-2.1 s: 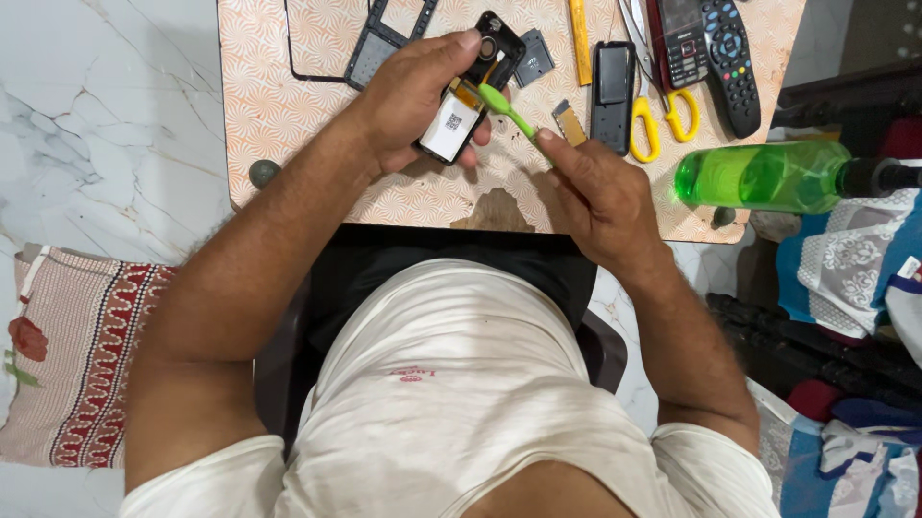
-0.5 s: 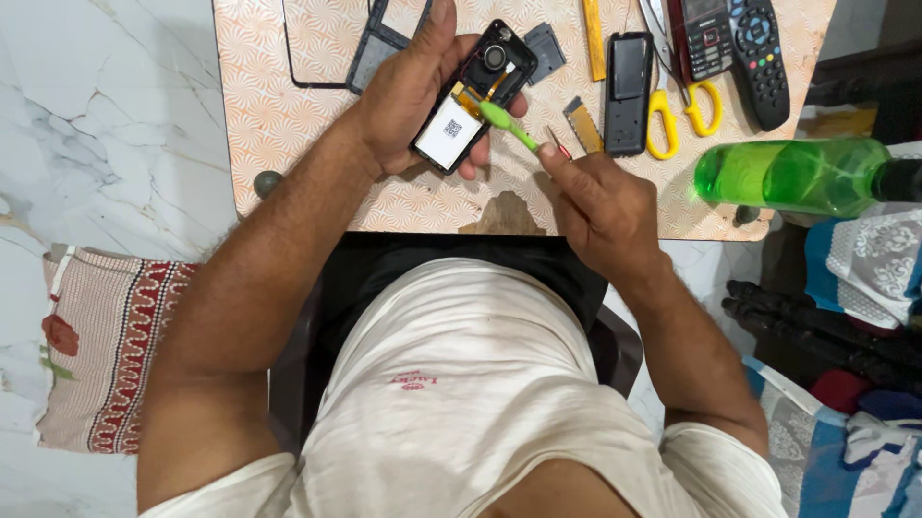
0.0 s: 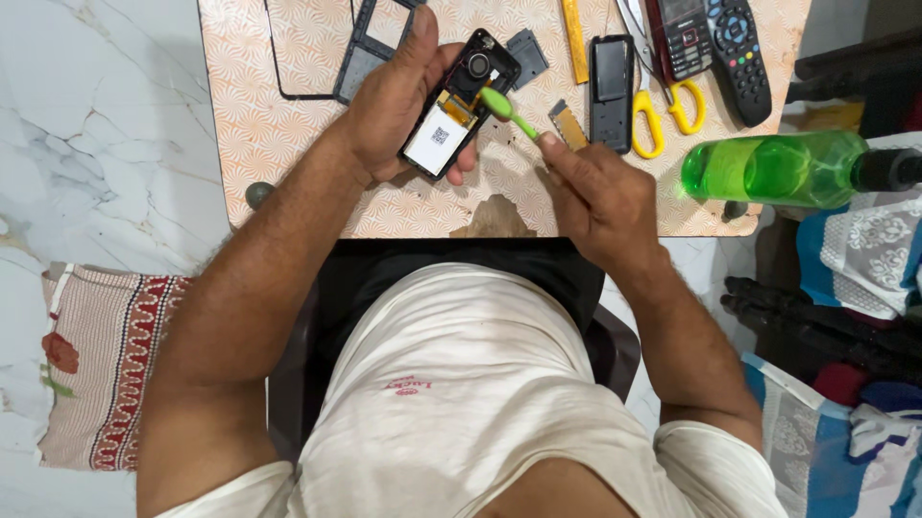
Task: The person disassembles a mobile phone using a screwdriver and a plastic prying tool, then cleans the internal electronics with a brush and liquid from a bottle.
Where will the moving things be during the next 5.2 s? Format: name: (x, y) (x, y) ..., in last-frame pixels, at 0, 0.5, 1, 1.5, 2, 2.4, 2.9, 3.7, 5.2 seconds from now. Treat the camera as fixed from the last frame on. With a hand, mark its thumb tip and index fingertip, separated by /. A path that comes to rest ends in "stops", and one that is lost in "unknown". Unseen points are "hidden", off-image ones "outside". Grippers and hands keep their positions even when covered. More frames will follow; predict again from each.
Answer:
opened black mobile phone: (461, 104) (466, 100) (467, 101) (469, 100) (468, 96) (487, 108) (497, 124) (499, 129) (501, 131)
green toothbrush: (530, 131) (509, 142) (508, 124) (520, 130) (509, 138) (521, 117) (538, 153) (523, 168) (542, 175)
left hand: (414, 11)/(506, 83) (419, 10)/(505, 81) (426, 13)/(509, 79) (426, 18)/(506, 80) (420, 11)/(504, 75) (496, 149)/(523, 89) (495, 173)/(542, 97) (491, 168)/(536, 80) (491, 171)/(540, 93)
right hand: (547, 178)/(539, 143) (532, 173)/(527, 140) (532, 166)/(526, 131) (534, 169)/(527, 139) (536, 168)/(526, 136) (543, 155)/(541, 120) (560, 180)/(551, 158) (559, 178)/(543, 158) (571, 183)/(562, 164)

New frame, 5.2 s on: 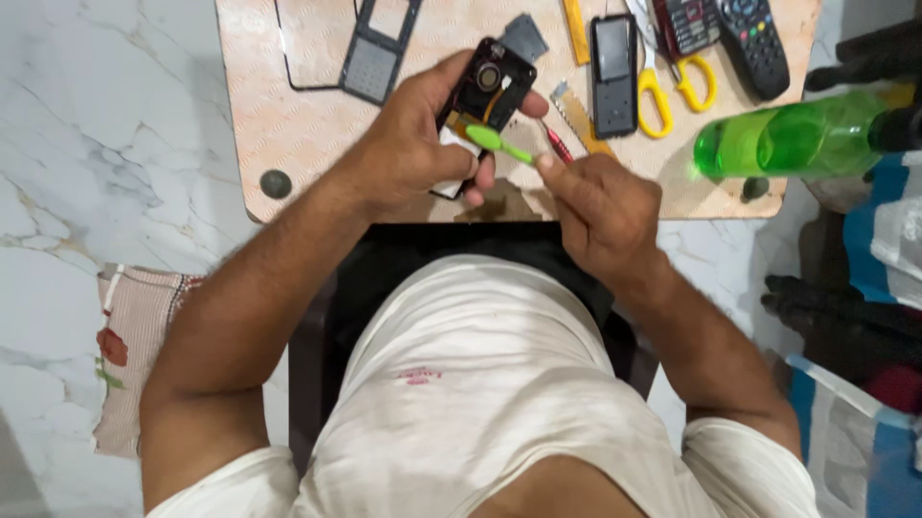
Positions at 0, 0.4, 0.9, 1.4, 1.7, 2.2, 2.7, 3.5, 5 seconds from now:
opened black mobile phone: (480, 115) (467, 103) (467, 106) (467, 118) (468, 123) (469, 119) (466, 117) (447, 105) (479, 120)
green toothbrush: (526, 157) (518, 136) (519, 133) (555, 154) (555, 153) (533, 139) (531, 138) (487, 144) (501, 160)
left hand: (473, 156)/(515, 74) (477, 150)/(511, 73) (473, 156)/(510, 67) (455, 171)/(512, 87) (460, 168)/(513, 90) (456, 167)/(511, 89) (456, 164)/(510, 81) (433, 149)/(481, 72) (464, 159)/(514, 67)
right hand: (558, 164)/(542, 143) (552, 164)/(534, 145) (554, 164)/(540, 143) (584, 172)/(569, 144) (587, 174)/(563, 150) (569, 167)/(538, 140) (562, 164)/(533, 141) (523, 175)/(495, 141) (533, 163)/(512, 140)

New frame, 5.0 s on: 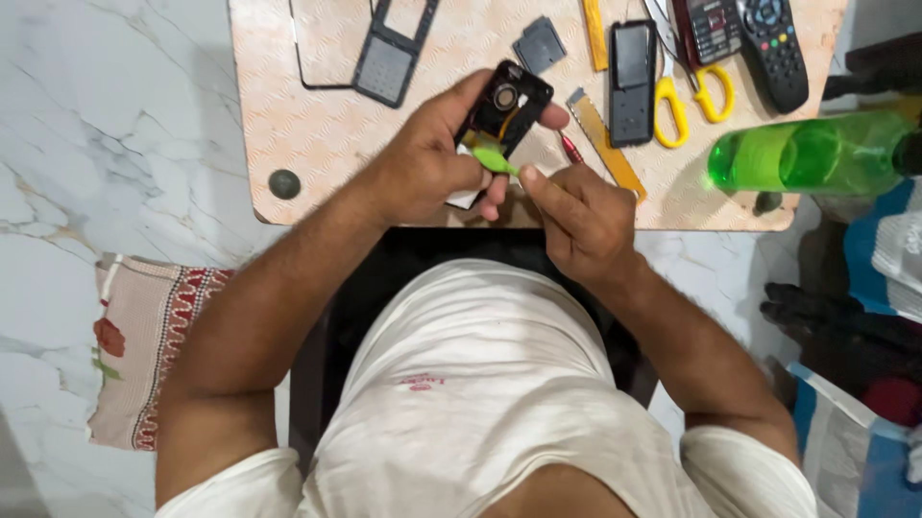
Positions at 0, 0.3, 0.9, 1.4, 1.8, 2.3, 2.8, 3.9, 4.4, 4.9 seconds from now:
opened black mobile phone: (494, 131) (492, 130) (490, 137) (501, 139) (499, 130) (497, 130) (499, 128) (484, 143) (476, 134) (468, 126)
green toothbrush: (514, 171) (530, 160) (528, 166) (515, 168) (526, 147) (528, 150) (530, 149) (641, 128) (579, 162) (547, 135)
left hand: (477, 169)/(532, 80) (474, 177)/(535, 90) (475, 177)/(532, 99) (487, 173)/(542, 104) (488, 169)/(540, 98) (483, 168)/(537, 95) (486, 167)/(541, 94) (467, 186)/(530, 94) (459, 184)/(522, 89) (459, 166)/(505, 91)
right hand: (546, 175)/(527, 152) (543, 178)/(536, 156) (541, 179)/(526, 156) (542, 180)/(525, 157) (544, 177)/(532, 153) (544, 181)/(533, 158) (545, 182)/(535, 157) (629, 158)/(648, 121) (573, 184)/(584, 160) (572, 170)/(567, 129)

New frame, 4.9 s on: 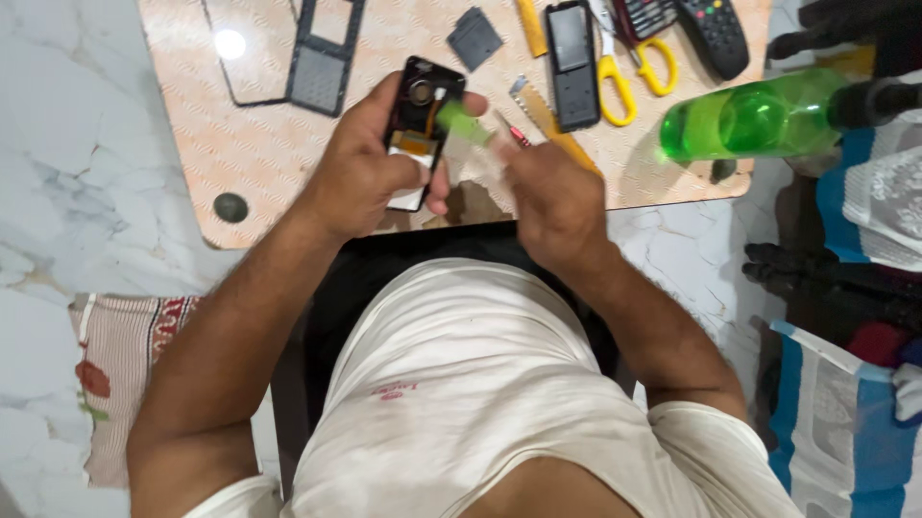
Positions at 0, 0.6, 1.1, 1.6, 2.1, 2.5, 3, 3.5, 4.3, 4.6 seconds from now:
opened black mobile phone: (419, 134) (408, 124) (405, 124) (404, 122) (405, 120) (405, 120) (401, 121) (377, 107) stops
green toothbrush: (486, 138) (506, 13) (534, 71) stops
flat yellow blade strip: (549, 122) (549, 122) (549, 122) (549, 122) (549, 122) (561, 136) (558, 141) (551, 157) stops
left hand: (416, 174)/(452, 95) (408, 130)/(429, 89) (381, 112)/(434, 93) (387, 117)/(433, 90) (382, 116)/(430, 95) (383, 122)/(427, 92) (385, 126)/(423, 92) (349, 107)/(395, 75) stops
right hand: (529, 165)/(517, 126) (510, 57)/(520, 13) (642, 99)/(656, 79) (585, 127)/(595, 98) (543, 180)/(558, 168) (571, 165)/(587, 153) (578, 170)/(580, 155) (589, 158)/(596, 145) (572, 135)/(579, 108) (567, 139)/(570, 114)

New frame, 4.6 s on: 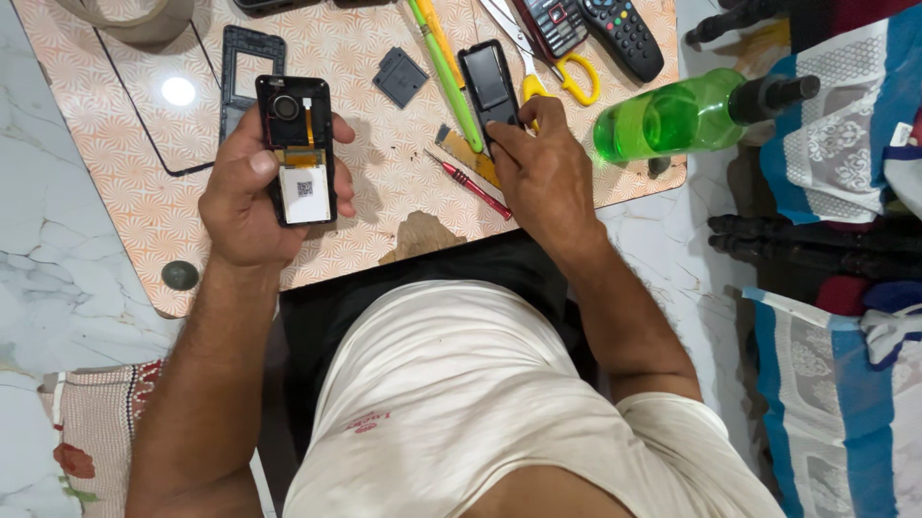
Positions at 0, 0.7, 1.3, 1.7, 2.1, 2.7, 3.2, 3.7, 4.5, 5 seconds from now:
opened black mobile phone: (298, 151) (275, 147) (280, 149) (284, 147) (284, 149) (292, 161) (293, 170) (288, 170) (286, 166) (298, 160)
yellow utility knife: (442, 42) (442, 42) (442, 42) (442, 42) (442, 42) (442, 42) (383, 88) (389, 74) (371, 108) (330, 195)
left hand: (260, 156)/(308, 116) (237, 154)/(280, 108) (242, 161)/(284, 117) (247, 160)/(289, 117) (244, 158)/(290, 116) (254, 163)/(303, 112) (249, 175)/(307, 116) (242, 176)/(304, 121) (242, 173)/(303, 122) (256, 167)/(321, 123)
right hand: (495, 149)/(492, 126) (462, 189)/(467, 179) (517, 171)/(521, 157) (509, 170)/(513, 154) (511, 175)/(514, 157) (437, 29)/outside (435, 23)/outside (452, 14)/outside outside/(456, 17) (433, 166)/(426, 158)

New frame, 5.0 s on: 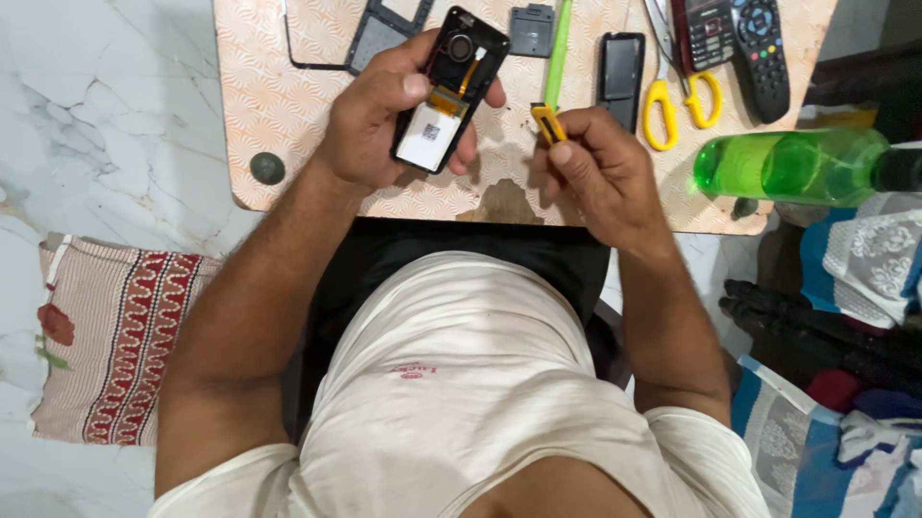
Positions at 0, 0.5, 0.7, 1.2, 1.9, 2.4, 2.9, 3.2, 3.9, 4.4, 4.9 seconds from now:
opened black mobile phone: (449, 91) (448, 94) (447, 95) (444, 98) (447, 116) stops
yellow utility knife: (555, 135) (564, 140) (566, 150) (567, 175) (504, 173) (494, 167) (484, 164) stops
left hand: (416, 81)/(479, 62) (412, 86)/(476, 65) (411, 84)/(474, 65) (419, 103)/(479, 76) (423, 88)/(476, 91) (427, 76)/(476, 113) (424, 75)/(478, 105) (427, 82)/(473, 111) stops
right hand: (561, 145)/(548, 135) (573, 152)/(559, 158) (578, 154)/(563, 161) (628, 184)/(618, 105) (528, 170)/(542, 157) (507, 171)/(521, 164) stops

